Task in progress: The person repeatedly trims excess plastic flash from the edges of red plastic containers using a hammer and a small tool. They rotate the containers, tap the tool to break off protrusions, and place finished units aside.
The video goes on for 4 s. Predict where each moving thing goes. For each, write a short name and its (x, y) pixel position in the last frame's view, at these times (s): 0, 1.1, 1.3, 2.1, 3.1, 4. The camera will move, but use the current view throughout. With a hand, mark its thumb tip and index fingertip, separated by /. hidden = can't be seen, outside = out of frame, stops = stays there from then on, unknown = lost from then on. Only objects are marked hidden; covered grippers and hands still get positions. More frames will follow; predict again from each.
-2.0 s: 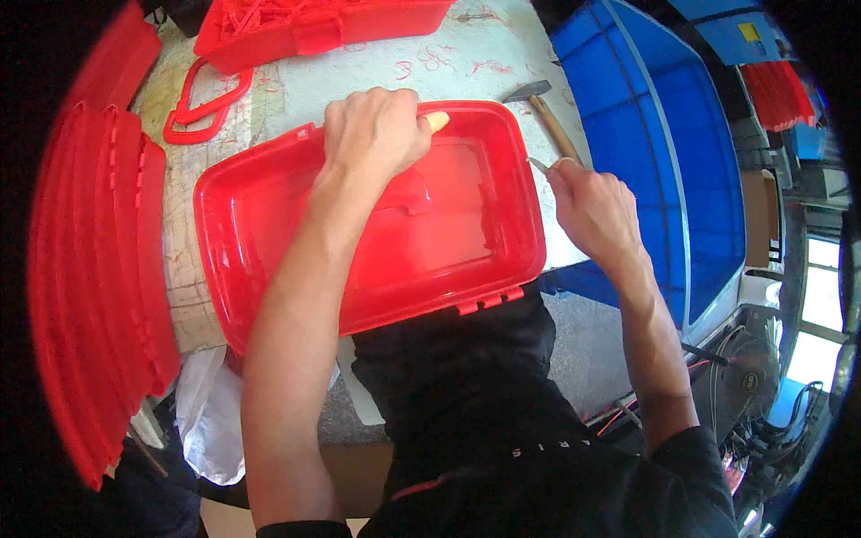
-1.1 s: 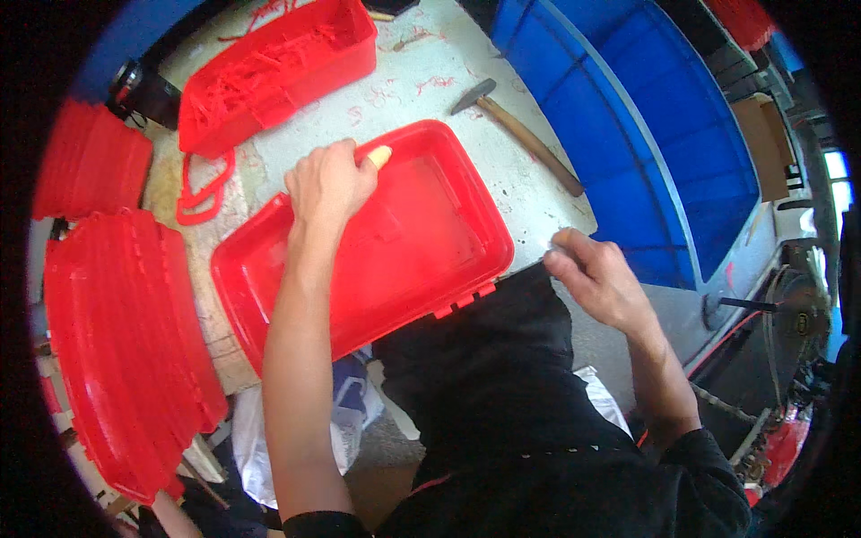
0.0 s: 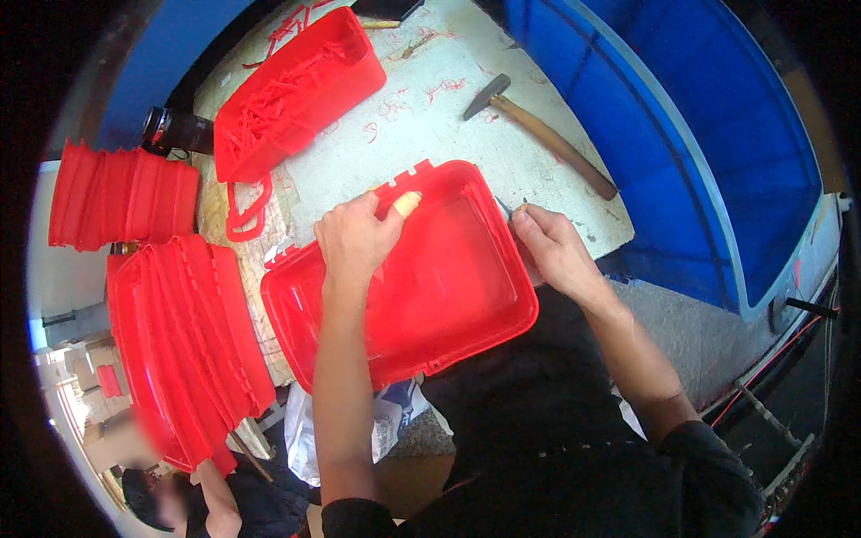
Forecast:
red plastic toolbox lid: (404, 276) (405, 277) (406, 276) (411, 276) (397, 207) (397, 207)
small trimming knife: (509, 214) (547, 370) (537, 231) (568, 327) (551, 190) (551, 190)
red plastic carry handle: (250, 208) (250, 208) (250, 208) (250, 208) (237, 209) (598, 242)
left hand: (411, 198)/(378, 203) (412, 192)/(376, 208) (414, 192)/(378, 207) (412, 193)/(387, 203) (253, 223)/(249, 205) (405, 232)/(402, 221)
right hand: (517, 215)/(512, 239) (558, 349)/(563, 353) (551, 243)/(556, 246) (589, 308)/(601, 307) (583, 235)/(574, 216) (565, 265)/(554, 249)

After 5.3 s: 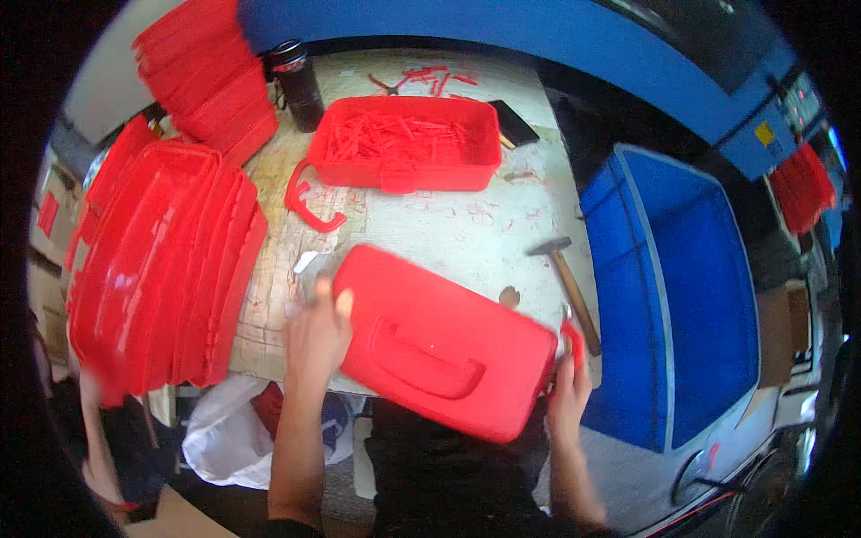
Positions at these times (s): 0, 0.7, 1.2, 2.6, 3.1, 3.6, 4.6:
red plastic toolbox lid: (441, 343) (460, 330) (459, 337) (461, 354) (450, 361) (433, 365) (425, 359)
red plastic carry handle: (574, 344) (543, 296) (482, 315) (485, 330) (496, 355) (462, 361) (446, 356)
left hand: (347, 299)/(326, 285) (412, 367)/(384, 319) (460, 194)/(445, 190) (452, 216)/(437, 228) (439, 250)/(423, 265) (433, 283)/(443, 257) (410, 287)/(421, 256)
right hand: (566, 356)/(555, 358) (528, 301)/(524, 290) (478, 291)/(468, 314) (484, 308)/(481, 319) (491, 338)/(492, 334) (459, 333)/(465, 321) (445, 337)/(440, 319)

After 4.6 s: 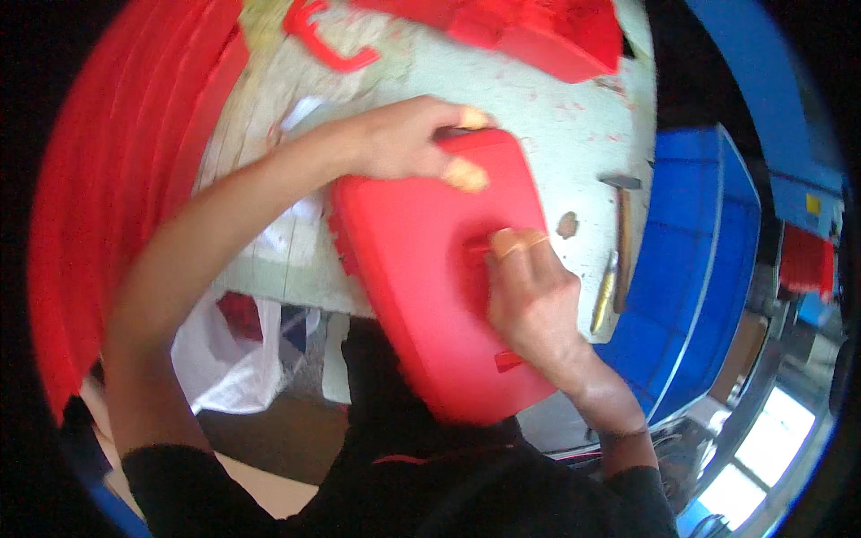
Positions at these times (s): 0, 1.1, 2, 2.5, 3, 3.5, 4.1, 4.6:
red plastic toolbox lid: (451, 276) (461, 277) (514, 345) (557, 363) (548, 353) (537, 345) (514, 348) hidden
small trimming knife: (604, 293) (606, 342) (594, 368) (578, 387) (572, 388) (570, 405) (591, 383) (590, 273)
red plastic carry handle: (500, 296) (459, 239) (524, 374) (573, 396) (566, 392) (538, 382) (518, 374) hidden
left hand: (470, 186)/(484, 139) (473, 180)/(438, 175) (456, 349)/(464, 300) (522, 403)/(525, 351) (519, 404)/(505, 341) (484, 390)/(497, 332) (454, 358)/(466, 313) unknown
right hand: (498, 265)/(501, 243) (587, 329)/(601, 317) (584, 359)/(583, 350) (568, 388)/(571, 385) (566, 391)/(568, 387) (563, 412)/(569, 406) (570, 377)/(588, 361) (588, 265)/(592, 253)

